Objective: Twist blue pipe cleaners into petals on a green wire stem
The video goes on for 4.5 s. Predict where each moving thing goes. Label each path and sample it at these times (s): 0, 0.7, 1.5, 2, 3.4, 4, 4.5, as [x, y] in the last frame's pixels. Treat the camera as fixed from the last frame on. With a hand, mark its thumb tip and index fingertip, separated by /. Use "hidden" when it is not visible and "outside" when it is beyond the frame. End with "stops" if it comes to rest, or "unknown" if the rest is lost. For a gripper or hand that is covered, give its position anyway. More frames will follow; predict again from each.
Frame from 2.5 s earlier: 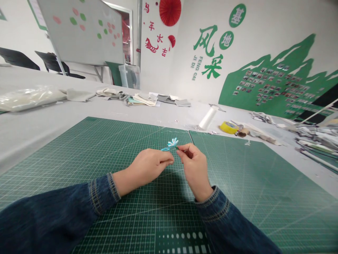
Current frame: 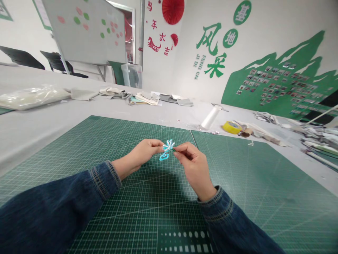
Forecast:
blue pipe-cleaner flower on green wire stem: [168, 148] [172, 145] [172, 145] [175, 144] [173, 144] [162, 156] [170, 146]
left hand: [166, 149]/[166, 152] [169, 150]/[166, 152] [166, 150]/[169, 154] [167, 147]/[167, 154] [169, 155]/[173, 157] [163, 146]/[167, 149] [167, 151]/[169, 154]
right hand: [176, 153]/[174, 153] [176, 151]/[173, 149] [175, 152]/[174, 149] [179, 150]/[177, 147] [178, 150]/[178, 151] [173, 157]/[169, 161] [175, 153]/[176, 154]

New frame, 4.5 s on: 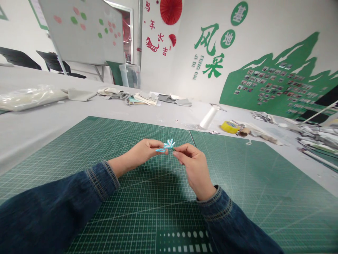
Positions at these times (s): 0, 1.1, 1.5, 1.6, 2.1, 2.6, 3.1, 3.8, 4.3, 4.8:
blue pipe-cleaner flower on green wire stem: [169, 146] [160, 156] [174, 144] [178, 142] [164, 154] [159, 158] [175, 143] [159, 159] [178, 140] [170, 146]
left hand: [165, 151]/[167, 154] [160, 146]/[164, 149] [167, 152]/[170, 156] [168, 154]/[172, 158] [164, 148]/[167, 147] [160, 149]/[163, 153] [169, 150]/[172, 154] [161, 142]/[163, 143] [167, 152]/[170, 157] [165, 153]/[169, 153]
right hand: [173, 153]/[175, 154] [170, 157]/[168, 161] [178, 149]/[180, 151] [181, 148]/[182, 149] [176, 155]/[172, 159] [169, 160]/[169, 161] [180, 149]/[180, 151] [170, 159]/[166, 164] [180, 148]/[182, 149] [179, 152]/[175, 157]

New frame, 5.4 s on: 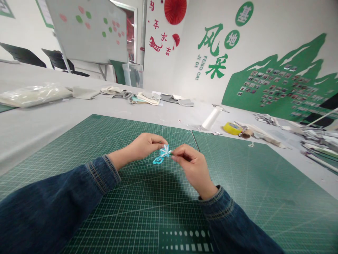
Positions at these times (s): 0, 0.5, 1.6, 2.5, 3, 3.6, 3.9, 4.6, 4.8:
blue pipe-cleaner flower on green wire stem: [165, 153] [178, 141] [178, 142] [162, 156] [177, 142] [173, 143] [174, 142] [173, 142] [175, 140]
left hand: [164, 146]/[167, 150] [173, 151]/[174, 154] [169, 153]/[173, 156] [163, 145]/[167, 147] [171, 150]/[172, 152] [169, 151]/[171, 153] [170, 150]/[173, 149] [170, 147]/[170, 151] [171, 148]/[172, 152]

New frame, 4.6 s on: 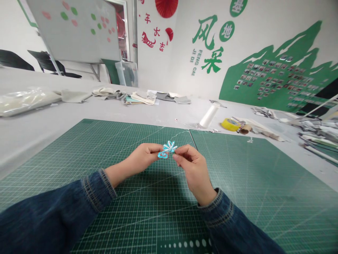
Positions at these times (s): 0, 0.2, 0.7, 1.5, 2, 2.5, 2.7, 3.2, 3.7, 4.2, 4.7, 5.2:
blue pipe-cleaner flower on green wire stem: [169, 149] [171, 146] [170, 150] [169, 150] [176, 145] [175, 147] [174, 147] [159, 162] [179, 145] [176, 146] [173, 147] [170, 149]
left hand: [166, 154]/[167, 158] [168, 156]/[169, 159] [169, 165]/[173, 165] [166, 151]/[168, 155] [173, 157]/[177, 160] [172, 163]/[175, 165] [174, 164]/[177, 165] [164, 145]/[166, 148] [175, 158]/[179, 162] [168, 152]/[172, 152] [167, 151]/[169, 155] [169, 159]/[171, 160]
right hand: [174, 155]/[176, 156] [175, 153]/[177, 153] [179, 154]/[177, 158] [177, 155]/[177, 157] [183, 151]/[183, 152] [183, 153]/[181, 155] [183, 154]/[180, 158] [173, 161]/[169, 166] [184, 152]/[184, 153] [178, 156]/[173, 161] [179, 154]/[179, 156] [181, 155]/[177, 160]

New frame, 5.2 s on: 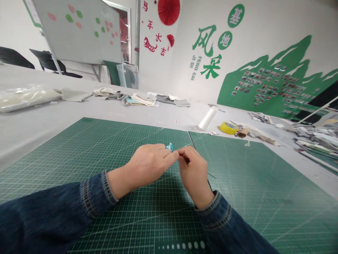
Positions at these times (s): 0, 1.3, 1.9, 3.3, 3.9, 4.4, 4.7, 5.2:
blue pipe-cleaner flower on green wire stem: [170, 147] [173, 147] [160, 159] [176, 146] [173, 148] [174, 151] stops
left hand: [169, 157]/[171, 159] [172, 162]/[172, 162] [162, 148]/[165, 152] [173, 157]/[176, 161] [172, 159]/[174, 161] [173, 165]/[175, 164] [173, 167]/[176, 167] [172, 165]/[175, 163]
right hand: [181, 155]/[177, 159] [182, 154]/[179, 157] [171, 159]/[168, 164] [178, 152]/[180, 153] [180, 155]/[179, 157] [180, 158]/[179, 159] stops

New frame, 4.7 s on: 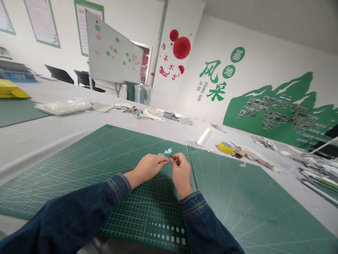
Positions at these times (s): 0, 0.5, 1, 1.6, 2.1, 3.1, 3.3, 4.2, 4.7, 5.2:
blue pipe-cleaner flower on green wire stem: [168, 154] [168, 153] [163, 158] [157, 164] [158, 166] [165, 166] [163, 166] [169, 158] [173, 155] [169, 157]
left hand: [166, 162]/[169, 164] [167, 161]/[169, 162] [160, 159]/[164, 157] [160, 158]/[162, 161] [158, 162]/[159, 165] unknown
right hand: [172, 159]/[172, 159] [173, 158]/[172, 160] [170, 161]/[165, 164] [163, 169]/[164, 169] [163, 172]/[166, 171] [167, 172]/[170, 169] [166, 171]/[169, 169] [170, 165]/[172, 164] [173, 162]/[175, 162] [172, 162]/[173, 164]

